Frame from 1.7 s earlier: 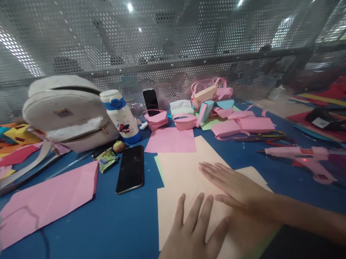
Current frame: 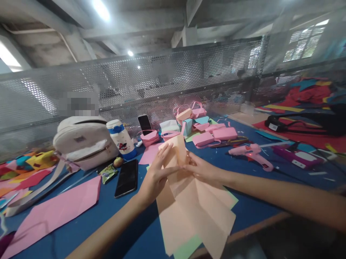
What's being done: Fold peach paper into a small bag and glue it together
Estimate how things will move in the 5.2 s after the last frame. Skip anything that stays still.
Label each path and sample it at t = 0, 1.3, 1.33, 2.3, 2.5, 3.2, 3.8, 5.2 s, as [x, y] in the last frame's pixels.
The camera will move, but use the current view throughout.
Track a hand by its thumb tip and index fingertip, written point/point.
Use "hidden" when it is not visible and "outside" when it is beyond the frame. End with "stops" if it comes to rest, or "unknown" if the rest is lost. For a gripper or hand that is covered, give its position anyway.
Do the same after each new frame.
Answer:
creased peach paper sheet: [190, 189] [188, 180] [188, 178] [186, 180] [186, 177] [184, 178] [181, 186] [192, 206]
right hand: [180, 167]/[177, 153] [189, 163]/[181, 150] [189, 160]/[182, 149] [195, 156]/[190, 154] [195, 156]/[190, 154] [192, 155]/[187, 154] [193, 168]/[204, 171] [197, 182]/[180, 180]

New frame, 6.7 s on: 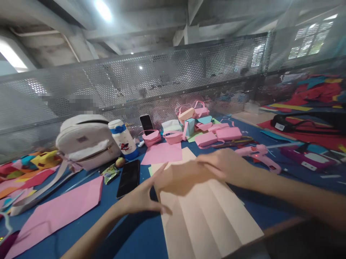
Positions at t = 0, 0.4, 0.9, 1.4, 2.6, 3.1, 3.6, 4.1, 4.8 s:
creased peach paper sheet: [195, 203] [191, 190] [191, 190] [195, 190] [198, 192] [199, 193] [198, 198] [198, 192] [195, 182]
left hand: [168, 211]/[170, 167] [172, 173]/[171, 173] [171, 170]/[171, 172] [175, 173]/[170, 171] [179, 170]/[180, 168] [181, 171]/[183, 170] [181, 173]/[181, 180] [178, 168]/[175, 178] [181, 180]/[184, 166]
right hand: [205, 166]/[198, 169] [199, 147]/[208, 151] [198, 146]/[201, 151] [198, 145]/[203, 150] [188, 150]/[192, 154] [180, 149]/[180, 151] [182, 149]/[181, 151] [185, 175]/[180, 179] [184, 174]/[180, 181]

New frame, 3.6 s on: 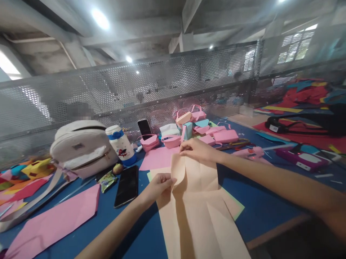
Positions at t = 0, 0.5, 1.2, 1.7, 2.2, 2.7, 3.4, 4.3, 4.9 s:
creased peach paper sheet: [199, 203] [198, 197] [195, 187] [195, 185] [194, 182] [188, 181] [188, 180] [192, 184] [192, 188]
left hand: [181, 178]/[181, 186] [177, 173]/[175, 183] [181, 185]/[184, 171] [180, 185]/[182, 168] [180, 187]/[180, 169] [176, 179]/[177, 167] [170, 176]/[176, 172] [178, 178]/[185, 182] [176, 177]/[169, 183]
right hand: [181, 154]/[180, 155] [185, 180]/[179, 184] [184, 179]/[179, 187] [182, 181]/[178, 187] [190, 177]/[188, 177] [183, 175]/[178, 175] [178, 177]/[173, 178] [181, 167]/[180, 173] [180, 170]/[181, 173]

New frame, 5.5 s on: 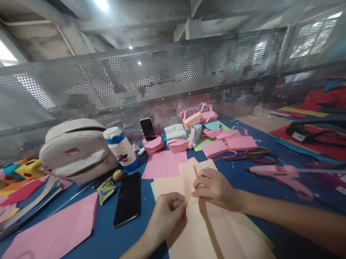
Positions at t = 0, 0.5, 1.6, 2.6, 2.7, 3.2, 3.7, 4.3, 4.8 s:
creased peach paper sheet: [211, 217] [201, 205] [200, 202] [199, 202] [199, 204] [202, 202] [204, 206] [205, 210] [208, 210]
left hand: [191, 203]/[188, 210] [177, 186]/[175, 176] [173, 189]/[178, 176] [176, 195]/[176, 172] [177, 195]/[177, 171] [178, 198]/[180, 175] [177, 193]/[181, 178] [179, 190]/[187, 194] [181, 197]/[183, 179]
right hand: [195, 189]/[194, 195] [192, 182]/[195, 192] [178, 176]/[189, 189] [176, 195]/[173, 197] [176, 194]/[171, 198] [175, 190]/[170, 199] [173, 191]/[183, 204] [173, 195]/[185, 208] [175, 190]/[183, 206]

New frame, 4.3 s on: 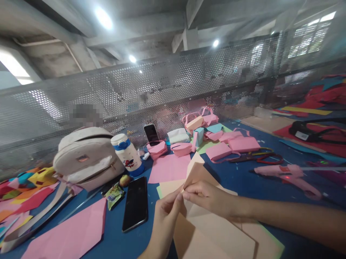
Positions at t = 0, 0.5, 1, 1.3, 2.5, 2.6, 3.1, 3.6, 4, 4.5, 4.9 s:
creased peach paper sheet: [212, 210] [214, 210] [215, 209] [215, 202] [212, 189] [214, 193] [222, 201] [226, 210] [225, 209] [227, 213] [225, 220]
left hand: [185, 192]/[193, 195] [187, 198]/[188, 181] [188, 202]/[192, 185] [187, 203]/[185, 184] [193, 203]/[191, 180] [195, 206]/[193, 183] [203, 220]/[208, 206] [202, 218]/[207, 207] [201, 220]/[210, 214] [204, 226]/[216, 226] [205, 230]/[218, 231]
right hand: [180, 196]/[192, 209] [182, 191]/[190, 207] [183, 194]/[191, 209] [185, 192]/[184, 194] [200, 195]/[210, 201] [204, 198]/[207, 201] [213, 219]/[213, 220] [224, 226]/[230, 242] [220, 221]/[231, 244] [225, 229]/[235, 257] [228, 251]/[229, 257]

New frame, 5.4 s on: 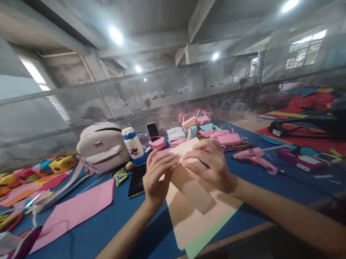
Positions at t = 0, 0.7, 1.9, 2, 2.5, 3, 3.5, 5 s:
creased peach paper sheet: [190, 174] [195, 161] [191, 164] [191, 166] stops
left hand: [175, 164]/[181, 162] [175, 159]/[178, 158] [175, 166]/[178, 166] [173, 166]/[178, 169] [181, 170]/[184, 159] [180, 171]/[185, 165] [181, 171]/[185, 165] [182, 175]/[184, 163]
right hand: [184, 163]/[183, 159] [185, 146]/[184, 147] [182, 161]/[183, 163] [181, 163]/[182, 165] [182, 162]/[182, 162] [181, 166]/[181, 166] stops

